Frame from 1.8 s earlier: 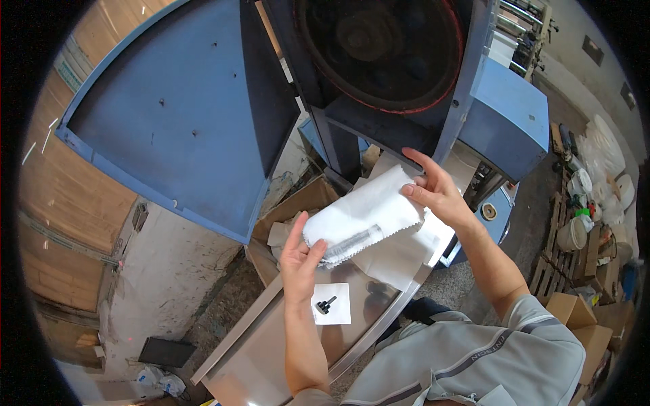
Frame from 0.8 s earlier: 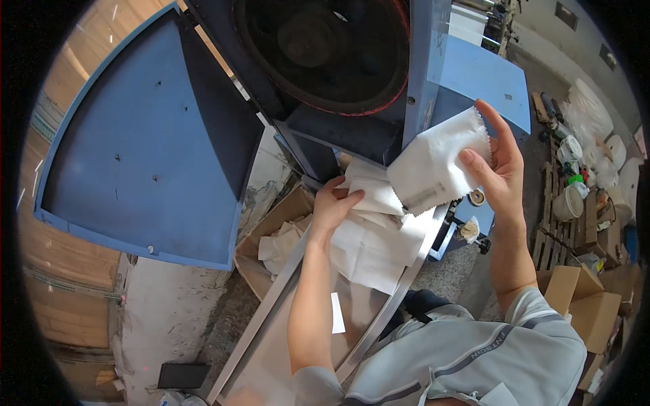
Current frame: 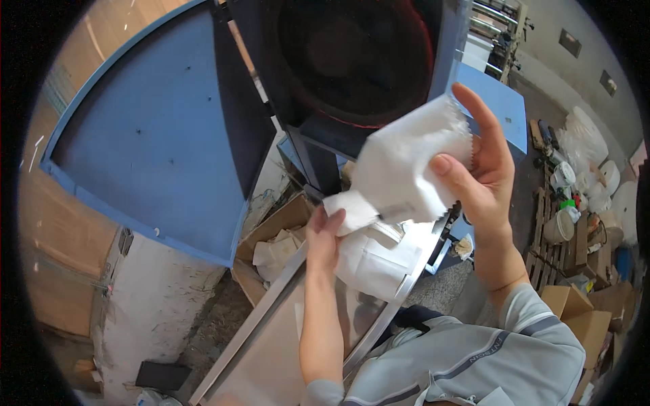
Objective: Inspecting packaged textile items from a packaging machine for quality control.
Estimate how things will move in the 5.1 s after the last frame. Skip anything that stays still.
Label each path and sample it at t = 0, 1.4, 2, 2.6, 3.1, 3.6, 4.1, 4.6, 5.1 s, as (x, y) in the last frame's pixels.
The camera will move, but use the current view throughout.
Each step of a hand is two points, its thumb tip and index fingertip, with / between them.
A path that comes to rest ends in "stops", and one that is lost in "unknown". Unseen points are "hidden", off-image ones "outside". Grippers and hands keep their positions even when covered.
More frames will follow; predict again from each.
white cloth with zigzag edges: (411, 162) (347, 208) (354, 208) (354, 212) (353, 227) (344, 220) (372, 223) (363, 237) (342, 232)
left hand: (342, 213)/(338, 201) (302, 232)/(332, 212) (323, 230)/(330, 217) (327, 230)/(332, 218) (329, 238)/(336, 223) (332, 234)/(335, 218) (315, 235)/(320, 215) (341, 252)/(333, 219) (352, 249)/(350, 238)
right hand: (438, 161)/(457, 88) (371, 196)/(377, 146) (391, 187)/(394, 146) (396, 187)/(397, 152) (380, 195)/(384, 185) (381, 211)/(366, 212) (379, 220)/(372, 219) (370, 224)/(366, 209) (388, 190)/(363, 224)

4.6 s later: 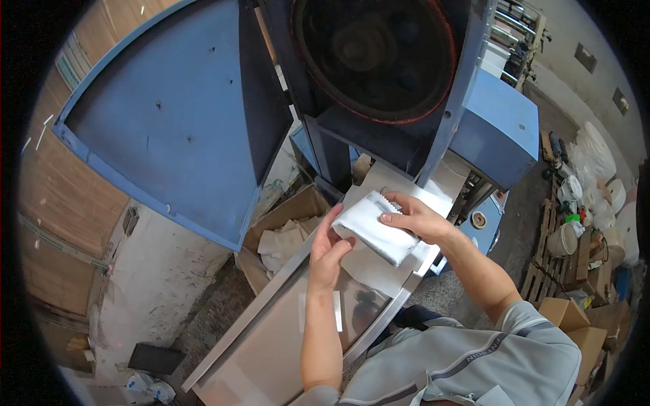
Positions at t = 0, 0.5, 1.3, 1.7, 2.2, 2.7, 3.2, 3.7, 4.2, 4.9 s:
white cloth with zigzag edges: (376, 228) (356, 221) (351, 217) (354, 240) (330, 229) (343, 234) (350, 233) (349, 236) (353, 237) (390, 232)
small folded white pad: hidden (370, 206) (363, 215) (366, 219) (385, 208) (396, 204) (396, 203) (397, 203) (397, 203) hidden
left hand: (353, 241)/(348, 209) (364, 239)/(363, 229) (354, 233)/(359, 219) (341, 232)/(356, 224) (310, 228)/(323, 214) (310, 228)/(327, 213) (331, 235)/(348, 225) (331, 242)/(346, 227) (328, 242)/(341, 224) (344, 224)/(374, 210)
right hand: (384, 216)/(380, 202) (404, 184)/(377, 216) (375, 222)/(382, 180) (370, 231)/(366, 208) (390, 210)/(384, 192) (396, 213)/(400, 190) (374, 217)/(375, 203) (377, 224)/(372, 206) (374, 234)/(371, 228) (402, 201)/(383, 199)

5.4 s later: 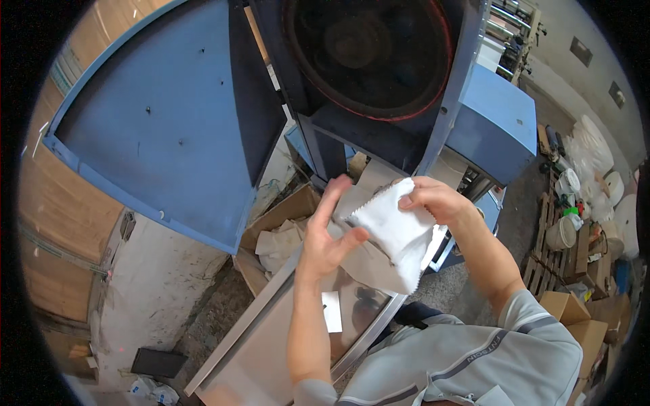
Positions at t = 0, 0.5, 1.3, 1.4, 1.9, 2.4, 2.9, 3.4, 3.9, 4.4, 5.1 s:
white cloth with zigzag edges: (395, 227) (358, 206) (360, 226) (360, 225) (382, 224) (375, 213) (364, 216) (366, 218) (365, 224) (360, 228) (364, 223)
left hand: (370, 232)/(346, 185) (311, 200)/(312, 198) (290, 237)/(298, 230) (289, 241)/(298, 236) (341, 248)/(335, 224) (348, 233)/(338, 221) (328, 225)/(329, 215) (335, 229)/(330, 225) (347, 252)/(323, 233) (344, 256)/(342, 250) (348, 238)/(323, 222)
right hand: (406, 205)/(387, 201) (409, 198)/(379, 198) (419, 192)/(405, 192) (423, 194)/(409, 196) (414, 186)/(401, 188) (399, 200)/(406, 190) (396, 205)/(393, 180) (401, 199)/(393, 171) (384, 210)/(366, 193) (370, 208)/(372, 201) (366, 204)/(370, 200)

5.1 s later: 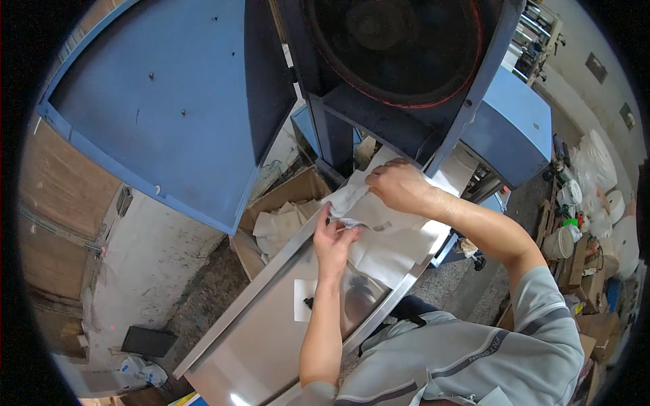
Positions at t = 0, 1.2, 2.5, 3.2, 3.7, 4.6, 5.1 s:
white cloth with zigzag edges: (371, 210) (375, 206) (340, 189) (343, 206) (344, 205) (318, 207) (333, 215)
left hand: (352, 225)/(328, 207) (343, 221)/(337, 218) (334, 215)/(329, 211) (327, 226)/(323, 227) (328, 222)/(331, 224) (281, 230)/(278, 209) (285, 238)/(288, 226)
right hand: (375, 191)/(378, 187) (356, 183)/(359, 178) (380, 221)/(369, 191) (372, 192)/(362, 168) (373, 189)/(362, 167) (363, 193)/(345, 190) (382, 188)/(373, 182)

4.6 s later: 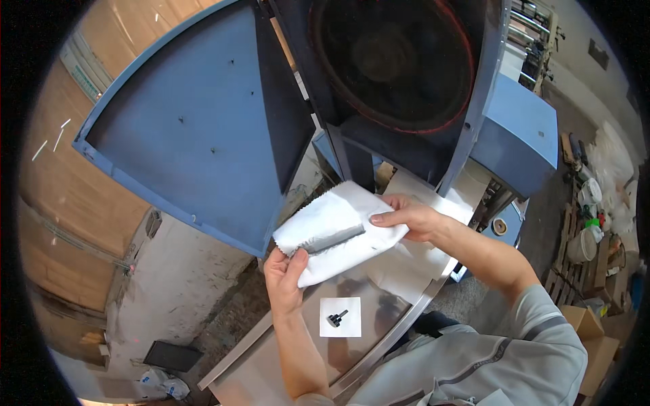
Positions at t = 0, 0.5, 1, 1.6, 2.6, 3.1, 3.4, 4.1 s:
white cloth with zigzag edges: (338, 231) (351, 238) (370, 250) (393, 245) (484, 228) (489, 235) (486, 233) (412, 219)
small folded white pad: hidden hidden hidden hidden (421, 223) (420, 225) (422, 224) (379, 251)
left hand: (305, 253)/(303, 234) (309, 259)/(311, 249) (306, 274)/(312, 270) (397, 258)/(397, 247) (409, 214)/(391, 210) (418, 219)/(396, 207) (420, 220)/(400, 210) (377, 232)/(368, 212)
right hand: (378, 217)/(362, 215) (394, 212)/(387, 206) (412, 215)/(419, 220) (414, 190)/(399, 187) (491, 222)/(488, 202) (495, 234)/(493, 216) (493, 232)/(491, 211) (414, 200)/(406, 201)

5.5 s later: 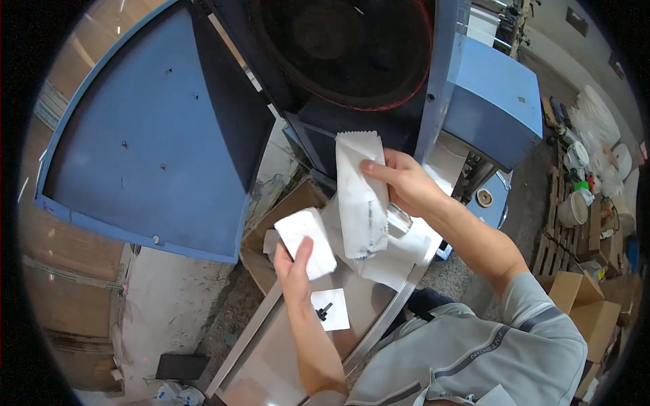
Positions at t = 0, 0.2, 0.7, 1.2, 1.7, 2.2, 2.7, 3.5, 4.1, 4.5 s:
white cloth with zigzag edges: (362, 195) (350, 204) (360, 206) (362, 208) (363, 213) (367, 236) (369, 241) (356, 241) stops
small folded white pad: (306, 244) (325, 227) (332, 226) hidden hidden hidden hidden hidden hidden hidden
left hand: (317, 240)/(307, 224) (342, 233)/(342, 218) (338, 231)/(357, 215) (329, 230)/(361, 213) (323, 231)/(364, 211) (317, 227)/(348, 205) (345, 220)/(345, 208) (326, 220)/(338, 208) (331, 224)/(343, 211) (319, 228)/(340, 213)
right hand: (365, 164)/(355, 164) (352, 173)/(342, 170) (355, 170)/(349, 170) (358, 173)/(350, 172) (358, 178)/(351, 177) (355, 207)/(349, 206) (356, 215)/(355, 218) (381, 250)/(378, 219) (387, 249)/(381, 222) (389, 246)/(384, 222)

